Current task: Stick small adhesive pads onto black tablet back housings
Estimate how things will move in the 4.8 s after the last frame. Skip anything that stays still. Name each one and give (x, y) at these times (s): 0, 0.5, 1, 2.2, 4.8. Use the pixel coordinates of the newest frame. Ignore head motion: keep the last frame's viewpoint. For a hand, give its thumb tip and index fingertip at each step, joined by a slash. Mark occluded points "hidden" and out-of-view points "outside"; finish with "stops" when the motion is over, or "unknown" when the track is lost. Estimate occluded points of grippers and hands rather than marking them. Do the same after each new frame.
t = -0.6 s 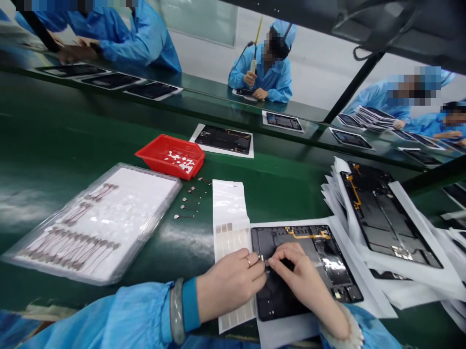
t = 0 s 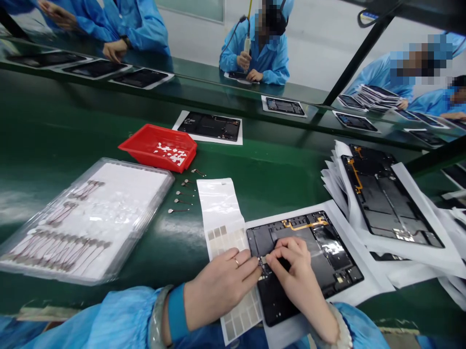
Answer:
black tablet back housing on white foam sheet: (388, 197) (388, 197) (388, 197) (388, 197) (299, 275)
left hand: (253, 277)/(259, 269) (252, 276)/(259, 269) (252, 275)/(263, 258) (263, 283)/(266, 263) (225, 239)/(220, 225)
right hand: (268, 255)/(269, 264) (269, 255)/(270, 265) (269, 255)/(269, 265) (291, 241)/(289, 248) (288, 265)/(295, 278)

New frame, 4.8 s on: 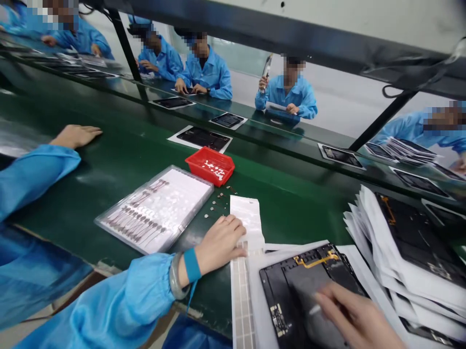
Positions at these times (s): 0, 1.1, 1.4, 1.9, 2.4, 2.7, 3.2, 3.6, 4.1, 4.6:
small grey adhesive pad: hidden hidden hidden hidden (280, 256) (284, 305) stops
left hand: (248, 252)/(245, 237) (253, 239)/(249, 242) (254, 239)/(247, 242) (250, 239)/(248, 243) (254, 247)/(253, 241) (267, 312)/(276, 307) (268, 312)/(276, 309) (268, 313)/(276, 310) (265, 315)/(279, 308) (268, 319)/(282, 306)
right hand: (306, 289)/(311, 306) (265, 240)/(261, 242) (259, 241)/(257, 245) (260, 245)/(255, 244) (280, 255)/(283, 265) (289, 298)/(292, 310) (288, 299)/(288, 311) (289, 300)/(288, 311) (289, 301)/(289, 312) (307, 289)/(304, 294)

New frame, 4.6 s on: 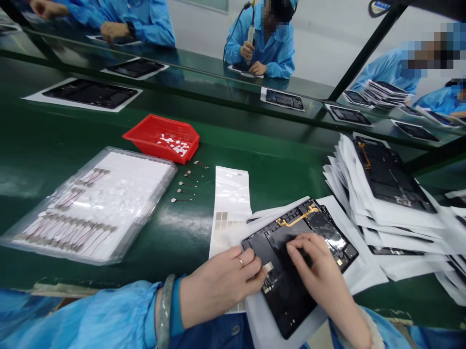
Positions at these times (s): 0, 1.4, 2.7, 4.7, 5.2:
black tablet back housing on white foam sheet: (392, 173) (392, 173) (392, 173) (442, 168) (345, 294)
left hand: (253, 285)/(266, 270) (262, 288)/(271, 263) (267, 288)/(269, 272) (355, 248)/(338, 247) (273, 232)/(275, 224)
right hand: (289, 250)/(287, 254) (287, 243)/(283, 247) (286, 243)/(283, 247) (456, 195)/(450, 196) unknown

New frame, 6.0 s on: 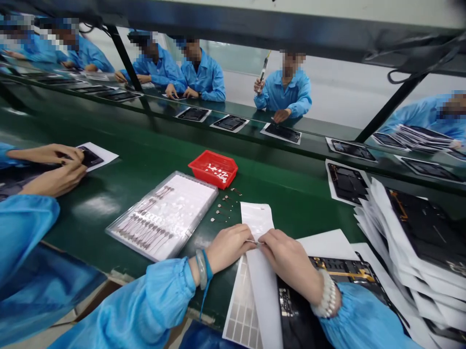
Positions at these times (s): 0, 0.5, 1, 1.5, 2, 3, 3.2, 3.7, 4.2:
white sheet of adhesive pads: (250, 271) (251, 275) (256, 261) stops
small grey adhesive pad: hidden (254, 246) (292, 296) (294, 315) (292, 312) (293, 312) (295, 311) stops
left hand: (255, 243)/(251, 245) (254, 251)/(253, 247) (283, 310)/(284, 308) (285, 335)/(291, 324) (283, 334)/(289, 324) (282, 325)/(293, 315) (283, 323)/(294, 314) (293, 330)/(288, 309) (293, 323)/(295, 317)
right hand: (265, 244)/(261, 246) (261, 244)/(257, 248) (300, 293)/(300, 306) (303, 309)/(302, 323) (301, 309)/(300, 326) (299, 307)/(298, 322) (304, 307)/(303, 323) (322, 290)/(316, 292) (318, 289)/(314, 295)

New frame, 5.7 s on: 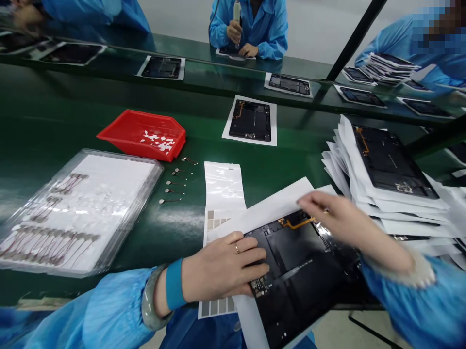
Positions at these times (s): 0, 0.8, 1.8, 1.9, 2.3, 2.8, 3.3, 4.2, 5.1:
black tablet back housing on white foam sheet: (302, 271) (275, 242) hidden hidden hidden hidden hidden hidden hidden
black tablet back housing on white foam sheet: (250, 120) (236, 111) (283, 235) (292, 261) stops
small grey adhesive pad: hidden hidden hidden hidden (208, 214) (236, 232) (252, 272) (252, 269) (256, 266)
left hand: (261, 290)/(267, 269) (258, 273)/(258, 266) (203, 216)/(207, 207) (204, 222)/(207, 205) (207, 222)/(212, 210) (204, 229)/(204, 209) (234, 292)/(245, 282) (235, 288)/(253, 273) (247, 292)/(249, 278)
right hand: (298, 201)/(297, 209) (253, 119)/(256, 122) unknown

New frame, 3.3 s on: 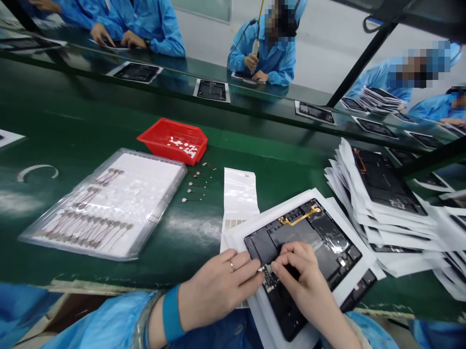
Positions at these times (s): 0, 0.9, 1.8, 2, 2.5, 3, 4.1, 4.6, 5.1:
small coin motor with wires: hidden hidden hidden hidden hidden hidden (175, 187) (247, 226) (346, 279)
left hand: (254, 282)/(262, 276) (253, 281)/(269, 269) (264, 286)/(266, 273) (266, 283)/(267, 270) (266, 280)/(270, 271) (268, 281)/(267, 265) (180, 197)/(190, 200) (262, 267)/(271, 255) (331, 300)/(335, 288)
right hand: (274, 263)/(274, 273) (273, 260)/(274, 272) (290, 242)/(288, 252) (290, 242)/(288, 251) (291, 242)/(290, 253) (291, 242)/(289, 251) (289, 248)/(288, 251) (289, 271)/(281, 272) (356, 274)/(347, 287)

